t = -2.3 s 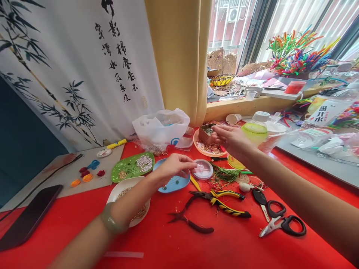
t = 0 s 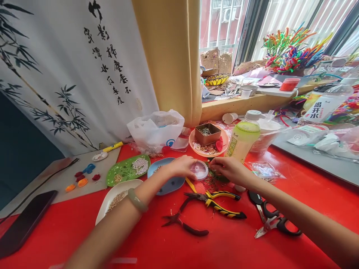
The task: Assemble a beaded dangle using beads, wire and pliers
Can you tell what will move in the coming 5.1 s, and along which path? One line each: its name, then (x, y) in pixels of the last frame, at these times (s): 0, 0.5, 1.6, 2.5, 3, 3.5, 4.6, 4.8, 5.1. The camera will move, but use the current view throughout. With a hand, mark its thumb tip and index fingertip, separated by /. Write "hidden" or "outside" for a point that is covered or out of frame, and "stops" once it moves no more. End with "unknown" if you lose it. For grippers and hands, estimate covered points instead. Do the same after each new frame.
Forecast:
thin beading wire: hidden hidden hidden (192, 149) (184, 155) (159, 160) (168, 163) (163, 165) (166, 165)
left hand: (196, 180)/(201, 166) (196, 180)/(202, 166) (196, 180)/(198, 170) (188, 159)/(190, 154) (172, 178)/(178, 179) (101, 163)/(101, 166) (153, 166)/(155, 169) (161, 166)/(164, 168) (158, 166)/(161, 168)
right hand: (213, 165)/(211, 170) (214, 163)/(212, 167) (212, 167)/(211, 173) (199, 151)/(196, 141) (197, 139)/(190, 133) (229, 160)/(222, 163) (182, 167)/(180, 167) (167, 169)/(164, 163) (171, 164)/(170, 166)

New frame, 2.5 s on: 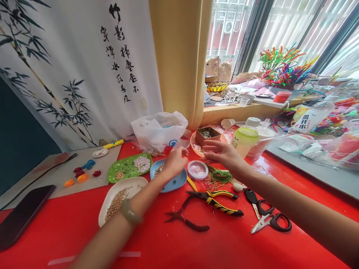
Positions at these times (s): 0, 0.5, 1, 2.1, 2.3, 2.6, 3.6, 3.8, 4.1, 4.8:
thin beading wire: (195, 150) (193, 154) (166, 159) (172, 162) (168, 164) (170, 164) (166, 169) stops
left hand: (191, 160)/(192, 156) (184, 175)/(187, 177) (108, 159)/(107, 162) (158, 165)/(160, 168) (166, 165)/(168, 167) (163, 165)/(165, 167) (164, 169)/(165, 171) (162, 169)/(164, 170) (161, 168)/(164, 168) (161, 169)/(162, 170)
right hand: (204, 152)/(200, 143) (206, 140)/(198, 135) (231, 162)/(224, 165) (186, 167)/(184, 167) (172, 168)/(168, 162) (176, 164)/(174, 166) (171, 168)/(170, 171) (171, 168)/(170, 170) (173, 167)/(171, 171) (172, 169)/(170, 173)

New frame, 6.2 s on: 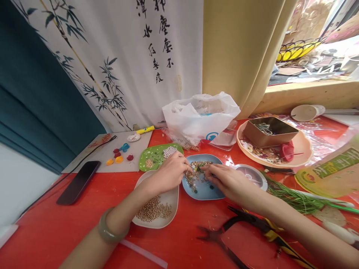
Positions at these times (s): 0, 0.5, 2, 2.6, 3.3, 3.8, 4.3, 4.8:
thin beading wire: (198, 169) (193, 180) (203, 171) (201, 178) (202, 177) (203, 177) stops
left hand: (185, 171)/(195, 176) (187, 171)/(191, 172) (170, 175)/(175, 179) (161, 176)/(166, 180) (163, 181)/(165, 186) (181, 175)/(182, 179) (192, 172)/(194, 175) (196, 174)/(198, 176)
right hand: (209, 177)/(208, 183) (207, 183)/(206, 191) (208, 171)/(208, 177) (207, 179)/(205, 183) (207, 179)/(206, 183) (209, 178)/(207, 183) stops

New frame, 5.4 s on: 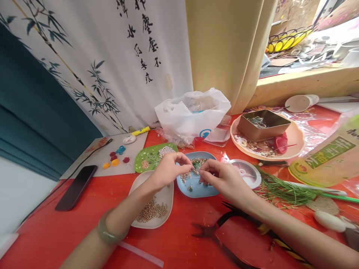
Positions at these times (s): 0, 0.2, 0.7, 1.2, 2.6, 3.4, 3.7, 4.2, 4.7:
thin beading wire: (197, 171) (195, 172) (195, 174) (195, 175) (194, 172) (191, 173) (191, 174) (191, 174) (190, 178)
left hand: (192, 166)/(191, 167) (191, 166)/(189, 165) (193, 171)/(191, 167) (194, 171)/(194, 172) (155, 150)/(157, 148) (144, 160)/(142, 161) (142, 164)/(143, 164) (148, 153)/(149, 155) (178, 160)/(176, 164)
right hand: (202, 173)/(201, 178) (200, 175)/(200, 182) (198, 175)/(200, 185) (198, 176)/(201, 186) (196, 173)/(197, 181) (193, 173)/(196, 181) (193, 173)/(195, 182) (193, 173)/(196, 181) (193, 178)/(196, 187)

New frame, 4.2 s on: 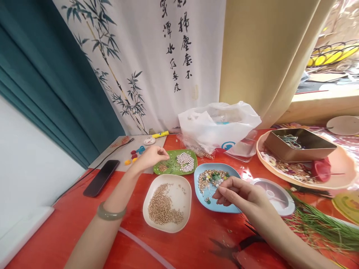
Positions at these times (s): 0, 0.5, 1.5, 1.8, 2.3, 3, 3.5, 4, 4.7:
left hand: (169, 158)/(169, 159) (202, 170)/(199, 174) (207, 173)/(203, 176) (208, 173)/(203, 177) (207, 175)/(204, 178) (211, 179)/(206, 179) (229, 197)/(222, 194) (219, 188)/(217, 191) (222, 194)/(222, 197)
right hand: (219, 186)/(220, 195) (218, 191)/(220, 202) (216, 195)/(218, 206) (216, 194)/(218, 205) (216, 191)/(218, 202) (220, 187)/(221, 194) (223, 187)/(221, 195) (224, 186)/(212, 177) (229, 189)/(216, 187)

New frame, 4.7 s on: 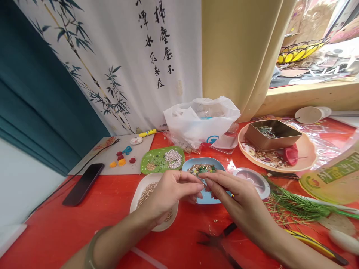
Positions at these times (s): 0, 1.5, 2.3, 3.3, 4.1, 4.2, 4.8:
left hand: (204, 186)/(205, 189) (205, 187)/(204, 192) (201, 186)/(204, 188) (197, 186)/(202, 187) stops
right hand: (210, 181)/(199, 180) (214, 189)/(207, 192) (214, 188)/(210, 193) (214, 187)/(211, 193) (212, 189)/(207, 190) (212, 188)/(207, 190) (211, 187)/(202, 183)

